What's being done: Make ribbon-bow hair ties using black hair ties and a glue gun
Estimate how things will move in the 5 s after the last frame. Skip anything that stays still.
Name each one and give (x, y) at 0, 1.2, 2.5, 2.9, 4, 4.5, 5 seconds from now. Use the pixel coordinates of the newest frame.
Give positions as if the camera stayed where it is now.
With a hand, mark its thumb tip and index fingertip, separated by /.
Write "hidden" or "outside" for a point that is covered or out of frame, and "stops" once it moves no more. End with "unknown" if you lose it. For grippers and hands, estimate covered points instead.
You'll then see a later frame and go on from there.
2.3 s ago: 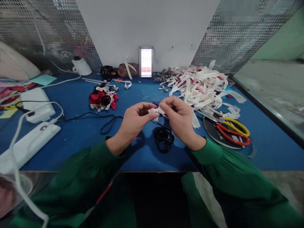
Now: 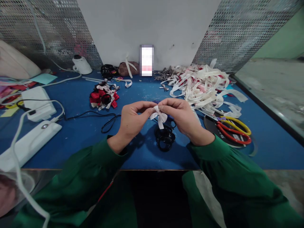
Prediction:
white ribbon bow: (158, 115) (158, 118) (157, 111) (158, 115) (160, 117) (160, 112) (155, 108)
left hand: (156, 108)/(157, 106) (155, 111)/(156, 112) (159, 108)/(155, 114) (162, 112)/(158, 115) (162, 115)/(157, 120) (160, 112)/(157, 117) (158, 106)/(156, 109)

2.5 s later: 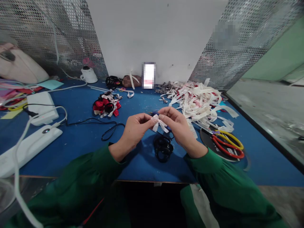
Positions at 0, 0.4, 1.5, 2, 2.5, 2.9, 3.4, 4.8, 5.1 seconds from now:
left hand: (160, 120)/(155, 125) (163, 124)/(159, 126) (162, 125)/(157, 130) (160, 123)/(157, 128) (159, 118)/(157, 120) (162, 124)/(158, 128) (157, 119)/(154, 122) stops
right hand: (158, 116)/(159, 116) (157, 118)/(160, 121) (159, 118)/(161, 123) (161, 113)/(162, 118) (161, 117)/(163, 121) (161, 119)/(162, 124) (159, 115)/(161, 120) stops

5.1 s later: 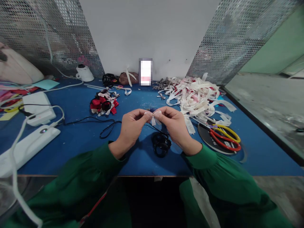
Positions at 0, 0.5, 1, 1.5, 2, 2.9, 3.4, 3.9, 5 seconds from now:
white ribbon bow: (153, 117) (155, 121) (155, 122) (155, 119) (153, 116) (150, 115) (150, 114) (152, 119) (155, 133)
scissors with red and yellow handles: (217, 133) (217, 133) (217, 133) (217, 133) (217, 133) (213, 132) (211, 132) (206, 146) (181, 148)
left hand: (153, 114)/(152, 116) (157, 116)/(153, 120) (157, 118)/(151, 122) (143, 103)/(154, 118) (157, 114)/(155, 118) (153, 110)/(149, 113) (155, 112)/(152, 114) (155, 117)/(155, 119) (161, 130)/(158, 132)
right hand: (155, 113)/(156, 115) (155, 115)/(157, 120) (155, 116)/(157, 120) (157, 113)/(158, 117) (157, 112)/(159, 115) (203, 122)/(202, 118) (224, 137)/(212, 122) (192, 152)/(194, 132) (172, 155)/(173, 137)

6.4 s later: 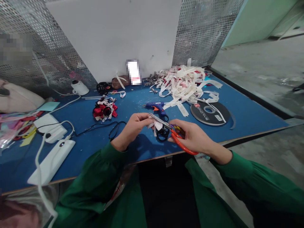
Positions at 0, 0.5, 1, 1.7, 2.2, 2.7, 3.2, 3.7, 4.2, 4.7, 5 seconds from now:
white ribbon bow: (155, 125) (153, 125) (152, 120) (151, 117) (147, 113) (147, 113) (146, 114) (148, 116) (147, 113) (150, 116) (151, 114)
scissors with red and yellow handles: (174, 130) (173, 131) (188, 129) (214, 108) (217, 111) stops
left hand: (155, 119)/(155, 126) (155, 120)/(156, 123) (153, 115)/(153, 118) (150, 112)/(152, 115) (146, 109)/(148, 110) (149, 111)/(149, 116) (150, 111)/(150, 116) (153, 115)/(150, 122) (150, 111)/(148, 113) (152, 114)/(149, 118) (152, 113)/(149, 118)
right hand: (168, 140)/(168, 128) (167, 139)/(167, 131) (180, 133)/(180, 124) (216, 110)/(212, 106) (147, 109)/(152, 112) (153, 101)/(155, 104) (148, 110)/(153, 113) stops

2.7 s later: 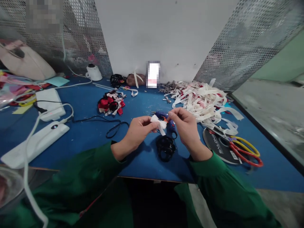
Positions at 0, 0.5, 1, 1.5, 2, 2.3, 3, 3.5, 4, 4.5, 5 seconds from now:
left hand: (162, 122)/(159, 127) (164, 123)/(160, 128) (165, 128)/(159, 134) (163, 123)/(159, 124) (164, 127)/(159, 130) (164, 126)/(159, 130) (162, 122)/(156, 129) (164, 127)/(160, 132) (164, 129)/(158, 133) (158, 121)/(154, 127) (157, 117)/(158, 122)
right hand: (169, 112)/(170, 116) (161, 121)/(164, 125) (162, 119)/(163, 125) (162, 119)/(164, 123) (159, 122)/(161, 126) (161, 121)/(162, 125) (165, 116)/(164, 121) (162, 122)/(165, 127) (161, 121)/(162, 125) (158, 123)/(162, 127) (160, 121)/(163, 126)

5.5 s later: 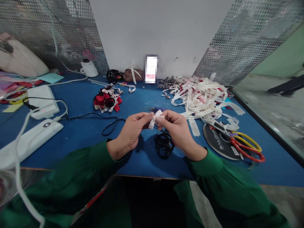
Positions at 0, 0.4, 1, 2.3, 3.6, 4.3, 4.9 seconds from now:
white ribbon bow: (155, 118) (149, 110) (148, 109) (143, 119) stops
blue glue gun: (157, 110) (157, 110) (167, 117) (186, 102) (170, 115) stops
black hair tie: hidden hidden hidden (159, 139) (143, 100) stops
left hand: (157, 114)/(156, 120) (151, 108)/(149, 113) (148, 108)/(147, 108) (157, 135)/(158, 135) (148, 107)/(147, 97) stops
right hand: (156, 118)/(159, 123) (171, 106)/(172, 110) (163, 120)/(171, 124) (180, 102)/(178, 101) (163, 124)/(163, 122) stops

